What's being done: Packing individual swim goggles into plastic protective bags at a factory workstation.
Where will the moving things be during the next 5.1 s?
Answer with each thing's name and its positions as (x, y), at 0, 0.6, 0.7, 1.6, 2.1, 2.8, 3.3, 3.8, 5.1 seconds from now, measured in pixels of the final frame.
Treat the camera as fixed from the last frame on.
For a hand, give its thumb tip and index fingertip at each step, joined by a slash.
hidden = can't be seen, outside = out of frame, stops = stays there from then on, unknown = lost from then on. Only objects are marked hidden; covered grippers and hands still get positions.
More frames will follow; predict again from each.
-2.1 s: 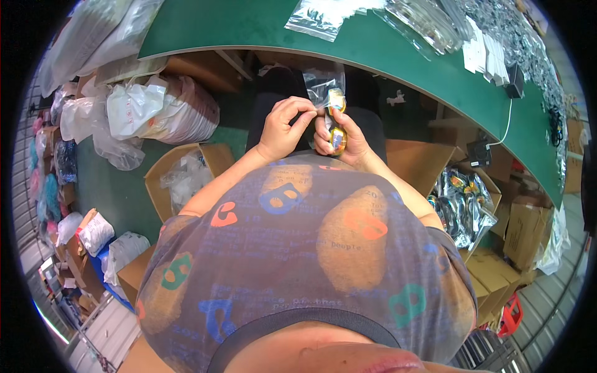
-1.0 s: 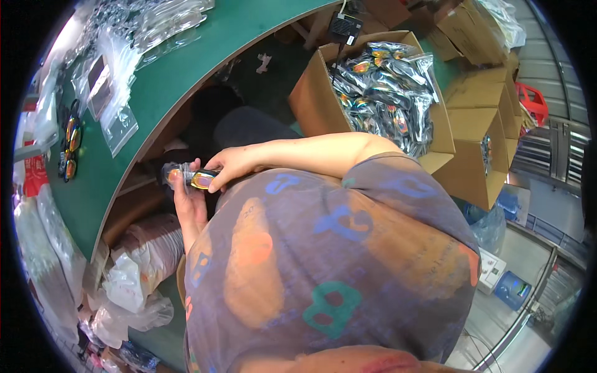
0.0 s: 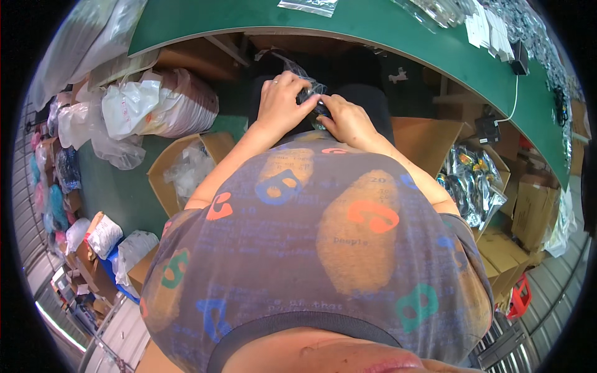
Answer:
black swim goggles with mirrored lenses: (310, 96) (314, 85) (324, 81) (320, 88) (317, 93) (323, 98) (330, 109) (309, 127) (313, 123)
clear plastic zip bag: (300, 79) (310, 69) (318, 70) (317, 80) (313, 88) (323, 98) (330, 106) (311, 123) (313, 115)
left hand: (315, 99)/(308, 87) (327, 109)/(326, 100) (321, 106)/(314, 84) (310, 100)/(310, 98) (320, 108)/(321, 105) (324, 114)/(317, 107) (330, 110)/(322, 105) (304, 129)/(296, 124) (309, 110)/(308, 110)
right hand: (322, 121)/(323, 101) (324, 106)/(326, 86) (331, 98)/(327, 83) (326, 103)/(324, 93) (320, 116)/(327, 93) (328, 104)/(331, 106) (335, 114)/(337, 111) (320, 85)/(306, 84) (307, 93)/(303, 114)

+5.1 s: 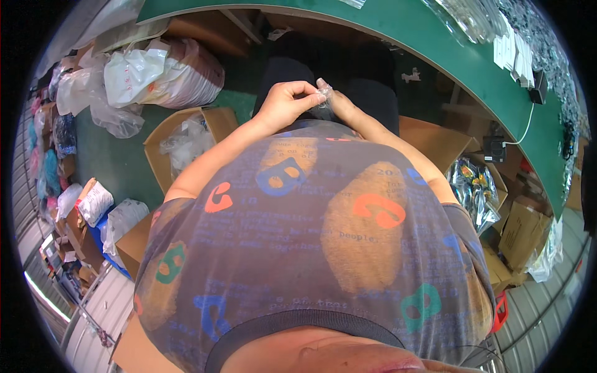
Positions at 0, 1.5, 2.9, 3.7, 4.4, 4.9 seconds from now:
black swim goggles with mirrored lenses: (322, 112) (333, 108) stops
clear plastic zip bag: (323, 104) (335, 98) (336, 96) (335, 96) (333, 99) (330, 100)
left hand: (320, 99)/(319, 99) (325, 95)/(326, 95) (321, 86)/(323, 84) (323, 86)/(326, 83) (323, 87)/(326, 86) (319, 93)/(319, 91)
right hand: (319, 80)/(312, 101) (360, 86)/(353, 82) (355, 85)/(350, 86) (351, 85)/(346, 85) (342, 87)/(339, 88) (335, 93)/(332, 91)

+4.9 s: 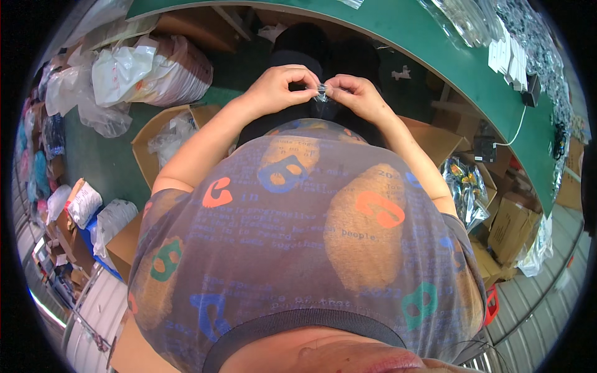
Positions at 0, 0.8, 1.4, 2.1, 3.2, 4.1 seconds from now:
left hand: (312, 93)/(311, 90) (302, 89)/(302, 86) (311, 94)/(310, 91) (319, 100)/(315, 96) outside unknown
right hand: (327, 93)/(324, 91) (324, 93)/(319, 90) (323, 95)/(318, 92) (333, 100)/(332, 97) (508, 184)/(511, 177) (427, 11)/outside

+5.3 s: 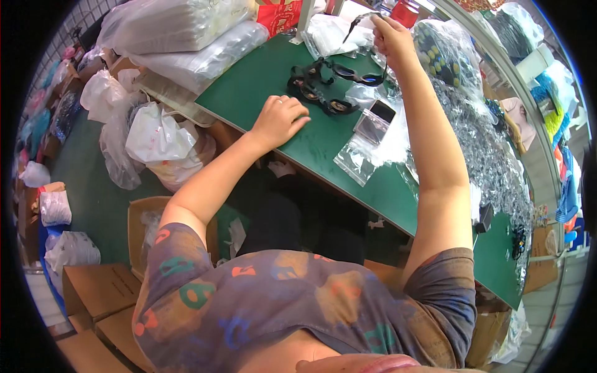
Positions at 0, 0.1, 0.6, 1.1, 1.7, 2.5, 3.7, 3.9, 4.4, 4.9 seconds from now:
black swim goggles with mirrored lenses: (357, 76) (376, 64) (314, 117) (317, 227) (317, 217) (324, 220) (325, 225) (328, 228) (332, 233) (336, 232)
clear protective lens film: hidden hidden hidden hidden (419, 171) (392, 187) (326, 222) (330, 223) (335, 228) (339, 227)
small clear accessory packet: hidden hidden hidden hidden hidden hidden hidden hidden (408, 150) (342, 239)
left hand: (306, 119)/(305, 114) (324, 112)/(321, 105) (311, 110)/(321, 106) (317, 225)/(328, 228) (319, 215)/(326, 217) (328, 216)/(335, 218) (327, 224)/(333, 223) (330, 227)/(336, 226) (336, 236)/(340, 231) (339, 233)/(344, 232)
right hand: (372, 16)/(374, 25) (368, 5)/(367, 10) (359, 103)/(346, 98) (351, 222)/(350, 210) (420, 187)/(427, 186) (396, 197)/(399, 204) (429, 135)/(430, 130) (425, 161)/(425, 155) (411, 148)/(413, 145) (354, 242)/(353, 235)

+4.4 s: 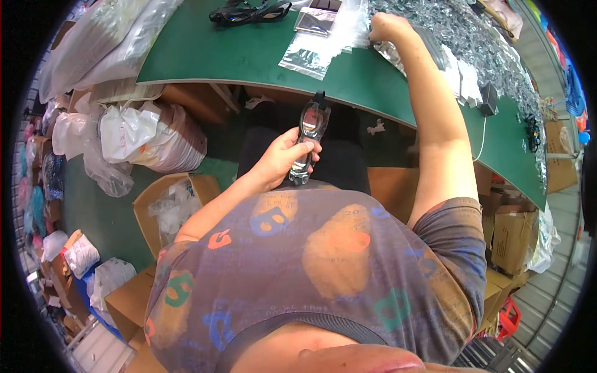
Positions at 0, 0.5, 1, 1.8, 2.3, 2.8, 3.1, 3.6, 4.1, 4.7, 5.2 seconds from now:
black swim goggles with mirrored lenses: (307, 142) (311, 140) (324, 150) (322, 148) (326, 151) (329, 152) (330, 152) (331, 151) (327, 145) (319, 147) (284, 124)
clear protective lens film: (309, 136) (312, 134) (328, 142) (325, 139) (329, 144) (333, 145) (334, 145) (335, 144) hidden hidden hidden
small clear accessory packet: (374, 37) (318, 144) (326, 158) (324, 157) (328, 160) (331, 162) (332, 163) (333, 163) hidden hidden (294, 137)
white paper slip: hidden hidden hidden hidden (448, 106) (450, 113) (454, 112) (458, 121) (325, 139) (317, 138) (285, 113)
left hand: (312, 144)/(316, 138) (314, 140)/(321, 137) (328, 156)/(335, 148) (325, 154)/(331, 148) (330, 157)/(336, 151) (333, 159)/(338, 153) (333, 160)/(339, 154) (334, 159)/(340, 154) (320, 131)/(334, 142) (317, 161)/(332, 142) (288, 136)/(288, 105)
right hand: (375, 34)/(378, 31) (329, 143)/(325, 135) (409, 102)/(407, 96) (418, 131)/(429, 120) (425, 113)/(435, 121) (444, 122)/(451, 129) (457, 119)/(460, 120) (457, 119)/(456, 126) (322, 175)/(328, 169) (363, 128)/(348, 131) (368, 130)/(357, 120)

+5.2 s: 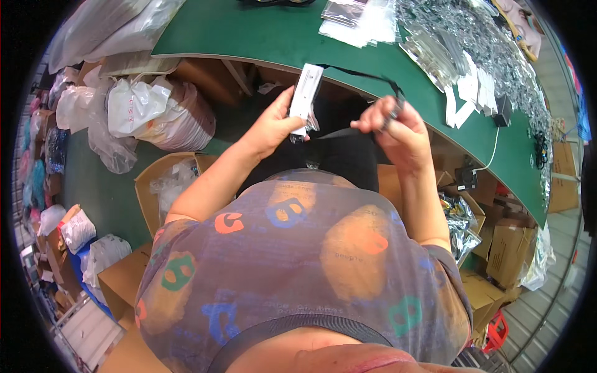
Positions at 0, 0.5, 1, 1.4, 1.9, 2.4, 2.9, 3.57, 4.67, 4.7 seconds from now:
black swim goggles with mirrored lenses: (304, 107) (333, 134) (324, 138) (308, 153) (308, 144) (330, 145) (348, 145) (347, 147) (343, 129) (344, 129)
small clear accessory packet: (312, 122) (337, 158) (327, 155) hidden hidden hidden hidden hidden hidden hidden
white paper slip: (304, 97) (333, 132) (322, 139) (302, 155) (306, 140) hidden hidden hidden hidden hidden
clear plastic zip bag: hidden hidden hidden hidden hidden (350, 24) (342, 47) (326, 67) (323, 141) (323, 141)
left hand: (306, 120)/(308, 90) (332, 155)/(342, 130) (319, 141)/(334, 140) (309, 137)/(323, 147) (308, 135)/(321, 141) (346, 118)/(345, 121) (327, 77)/(329, 55) (310, 99)/(307, 97) (321, 151)/(315, 149) (321, 151)/(316, 150)
right hand: (392, 121)/(382, 110) (355, 89)/(360, 93) (350, 95)/(350, 84) (339, 148)/(325, 138) (348, 141)/(330, 112) (342, 159)/(346, 147) (348, 162)/(353, 148) (344, 165)/(350, 149) (329, 149)/(332, 134) (330, 149)/(333, 134)

